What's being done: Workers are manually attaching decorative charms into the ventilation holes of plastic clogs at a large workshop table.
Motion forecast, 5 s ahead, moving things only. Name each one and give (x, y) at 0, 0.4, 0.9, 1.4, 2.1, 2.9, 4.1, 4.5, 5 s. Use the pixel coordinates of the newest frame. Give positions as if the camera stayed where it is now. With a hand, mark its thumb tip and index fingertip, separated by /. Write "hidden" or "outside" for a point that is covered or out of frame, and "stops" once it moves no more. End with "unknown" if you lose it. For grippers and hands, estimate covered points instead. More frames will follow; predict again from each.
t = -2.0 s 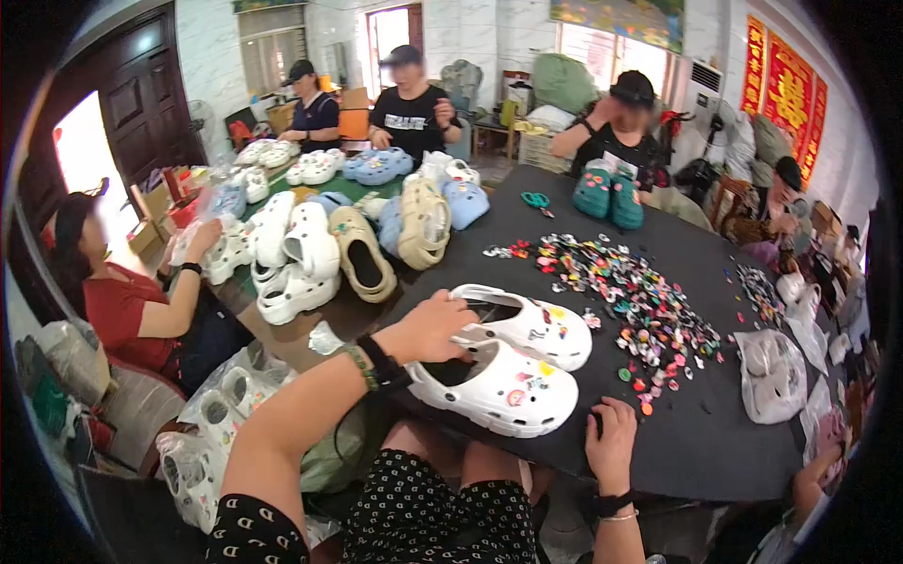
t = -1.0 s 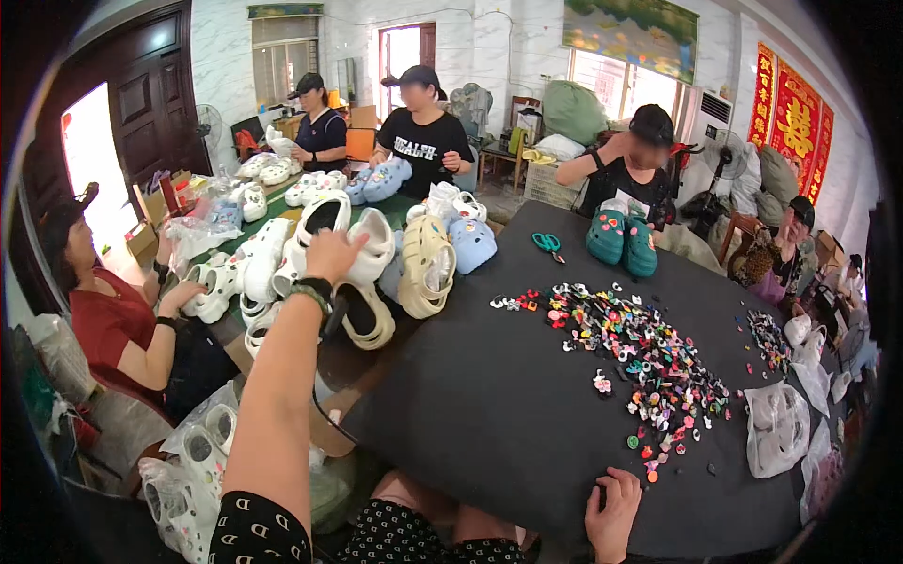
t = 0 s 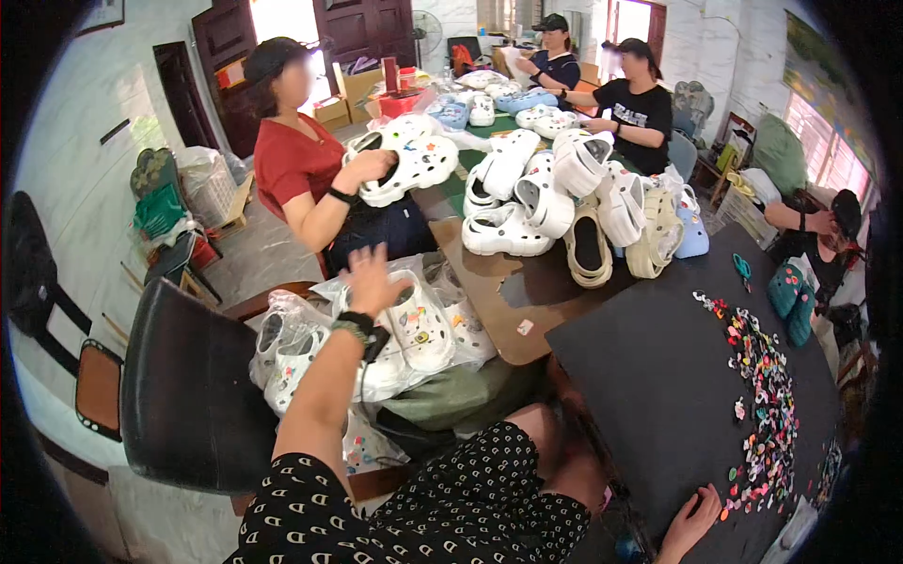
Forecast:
white clog with heart and bunny charms: (420, 324) (397, 353) (528, 308) (693, 414) (676, 405) (677, 430) (717, 441) stops
white clog with rainbow and yellow charms: (378, 345) (433, 319) (578, 245) (713, 355) (691, 347) (683, 360) (685, 400) stops
clear plastic bag with barcode: (402, 327) (401, 338) (559, 279) (694, 387) (671, 379) (657, 393) (688, 431) stops
left hand: (408, 284)/(378, 244) (373, 278)/(371, 279) (468, 170)/(464, 179) (678, 383)/(679, 373) (608, 407)/(597, 426) (611, 476)/(604, 490) (582, 448)/(567, 470) (592, 448)/(570, 475) (587, 433)/(557, 454)
right hand: (699, 497)/(704, 491) (692, 503)/(700, 495) (687, 497)/(696, 491) (686, 495)/(696, 488) (688, 496)/(695, 490) (639, 499)/(633, 503) (577, 460)/(552, 480) (574, 464)/(555, 476) (631, 482)/(620, 498)

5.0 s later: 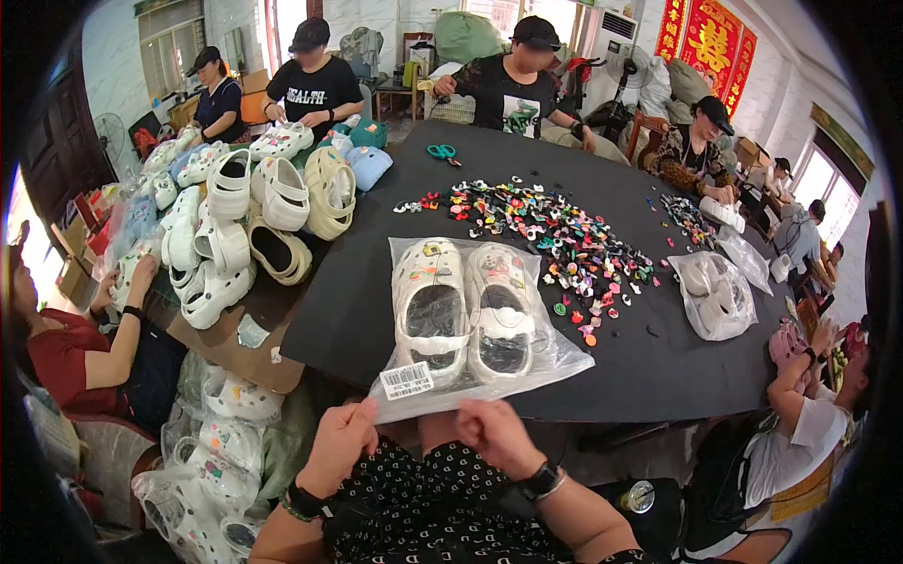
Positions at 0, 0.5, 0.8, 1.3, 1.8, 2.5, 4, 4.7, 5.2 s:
white clog with heart and bunny charms: (499, 312) (501, 311) (505, 313) (505, 313) (504, 292) (491, 322) (466, 380) (469, 418) (450, 334)
white clog with rainbow and yellow charms: (430, 309) (431, 308) (435, 304) (435, 304) (431, 300) (425, 288) (444, 294) (452, 325) (412, 260)
clear plastic bag with barcode: (470, 327) (469, 330) (478, 322) (474, 322) (467, 321) (456, 327) (446, 338) (541, 359) (691, 369)
left hand: (371, 402)/(369, 436) (364, 390)/(353, 405) (443, 405)/(437, 357) (445, 377)/(442, 368) (488, 398)/(494, 362) (435, 345)/(438, 320) (422, 367)/(422, 349) (408, 393)/(398, 386) (408, 310)/(392, 303)
right hand: (462, 401)/(466, 421) (602, 372)/(592, 398) (526, 425)/(524, 424) (516, 401)/(515, 373) (513, 344)/(517, 335) (520, 385)/(528, 370) (581, 318)/(590, 297) (665, 309)/(658, 324) (787, 353)/(793, 339)

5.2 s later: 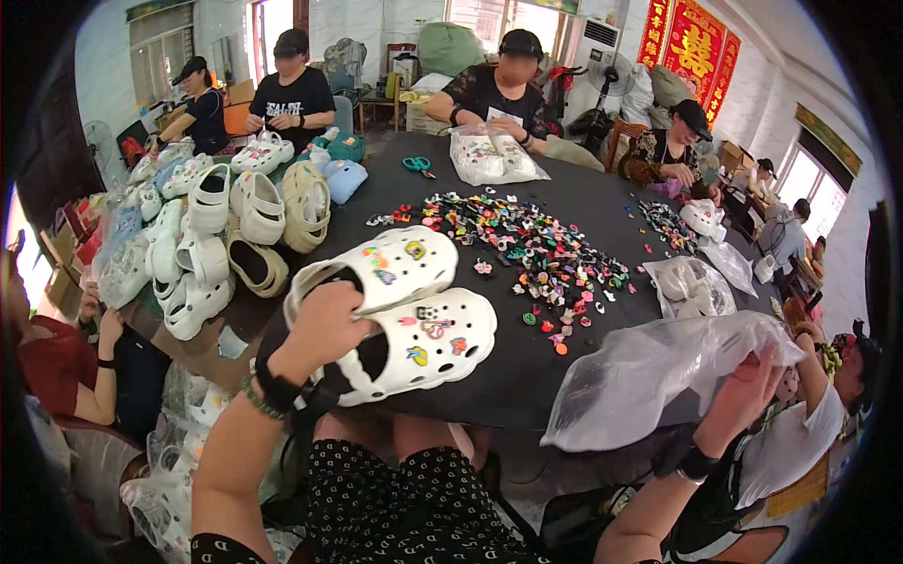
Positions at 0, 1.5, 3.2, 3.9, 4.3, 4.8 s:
clear plastic bag with barcode: (663, 374) (399, 466) (413, 409) (408, 425) (381, 330) (365, 270)
left hand: (371, 322)/(355, 316) (380, 466)/(403, 454) (420, 484)/(432, 425) (405, 476)/(393, 393) (360, 371)/(340, 320) (361, 270)/(358, 270)
right hand: (765, 353)/(771, 338) (430, 472)/(415, 448) (475, 432)/(458, 404) (436, 458)/(428, 450) (454, 427)/(448, 398) (539, 388)/(537, 376)

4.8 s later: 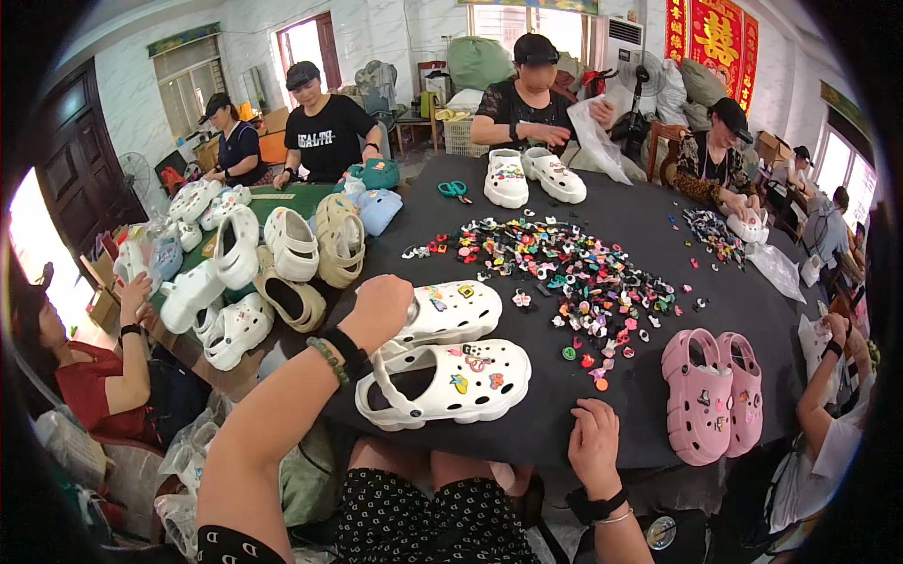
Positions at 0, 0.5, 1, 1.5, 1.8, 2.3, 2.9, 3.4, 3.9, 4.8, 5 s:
clear plastic bag with barcode: (402, 307) (402, 307) (388, 297) (386, 298) (384, 308) stops
small red charm: hidden hidden hidden hidden hidden hidden (595, 358) (483, 411) (478, 398) stops
left hand: (399, 307)/(396, 306) (402, 324)/(400, 295) (405, 361)/(392, 312) (418, 360)/(401, 315) (423, 366)/(413, 328) (473, 366)/(476, 373) (476, 391)/(484, 382) (475, 398)/(483, 375) (479, 407)/(480, 377) (473, 414)/(477, 377) (473, 403)/(478, 373)
right hand: (580, 424)/(578, 413) (577, 432)/(576, 414) (576, 432)/(574, 413) (577, 429)/(575, 413) (578, 429)/(576, 412) (579, 421)/(575, 410) (589, 366)/(595, 360) (492, 416)/(495, 409) (491, 413)/(492, 406) (492, 407)/(477, 355) (487, 407)/(482, 353)

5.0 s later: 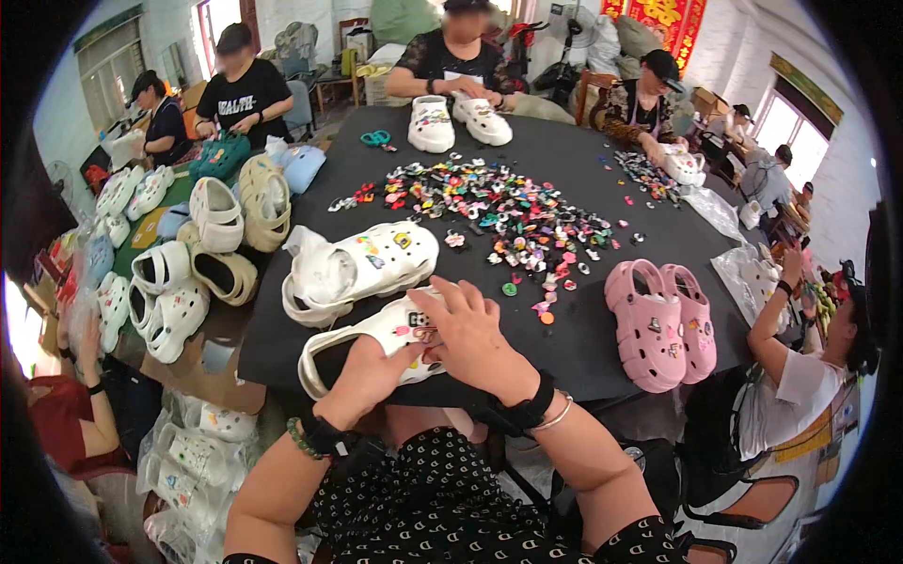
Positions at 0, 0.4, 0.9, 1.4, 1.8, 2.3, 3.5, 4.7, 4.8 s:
small red charm: (429, 347) (389, 353) stops
small pink charm: hidden hidden hidden (511, 255) (419, 264) (402, 268) hidden (399, 292) (399, 291)
left hand: (419, 349)/(419, 318) (370, 335)/(349, 327) (362, 254)/(339, 263) (378, 279)/(356, 287) (383, 292)/(366, 296) (385, 293)/(369, 296) (373, 279)/(348, 299) (381, 290)/(360, 302) (383, 289)/(362, 302)
right hand: (434, 353)/(420, 296) (513, 315)/(518, 303) (532, 283)/(544, 270) (510, 261)/(509, 256) (424, 266)/(422, 260) (411, 277)/(410, 273) (400, 289)/(375, 229) (408, 299)/(363, 235) (410, 301)/(365, 235)

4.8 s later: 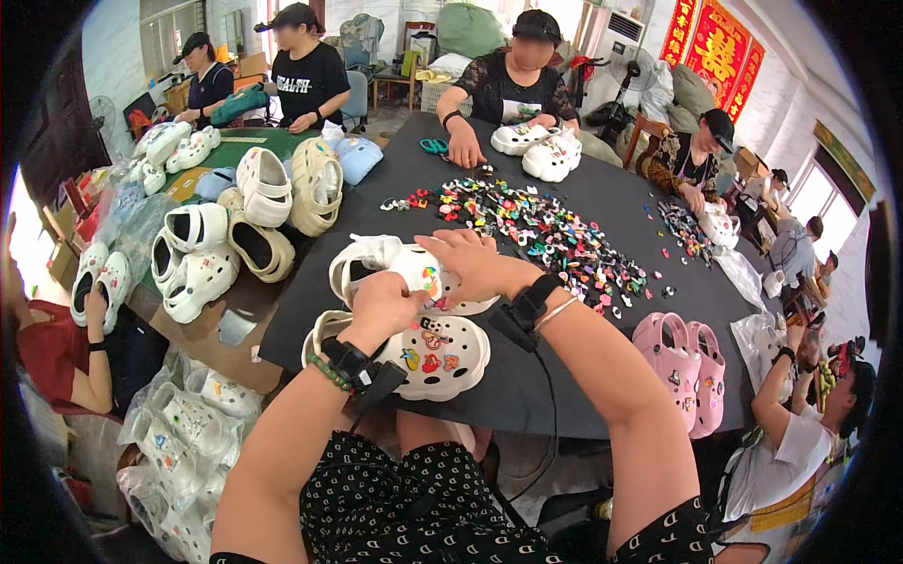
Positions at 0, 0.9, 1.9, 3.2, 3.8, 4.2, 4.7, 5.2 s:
white clog with heart and bunny charms: (413, 357) (413, 357) (413, 357) (397, 334) (230, 141) (235, 160) (227, 166) (227, 166)
white clog with rainbow and yellow charms: (412, 276) (407, 271) (420, 268) (403, 271) (182, 136) (188, 180) (194, 157) (194, 157)
clear plastic bag with barcode: (374, 252) (374, 252) (374, 252) (359, 242) (156, 141) hidden hidden hidden
small red charm: (430, 364) (430, 364) (430, 364) (428, 344) hidden hidden hidden hidden
small pink charm: (442, 302) (441, 298) (442, 271) (438, 273) hidden hidden hidden hidden
left hand: (427, 297)/(402, 305) (428, 298)/(403, 309) (410, 272)/(399, 264) (370, 298)/(370, 282) (210, 151)/(197, 151) (215, 190)/(195, 169) (348, 321)/(338, 290) (357, 329)/(349, 306)
right hand: (450, 313)/(418, 240) (445, 299)/(419, 245) (521, 338)/(524, 314) (521, 372)/(522, 356) (519, 374)/(519, 359) (510, 372)/(511, 355) (513, 371)/(515, 356) (690, 340)/(700, 337)

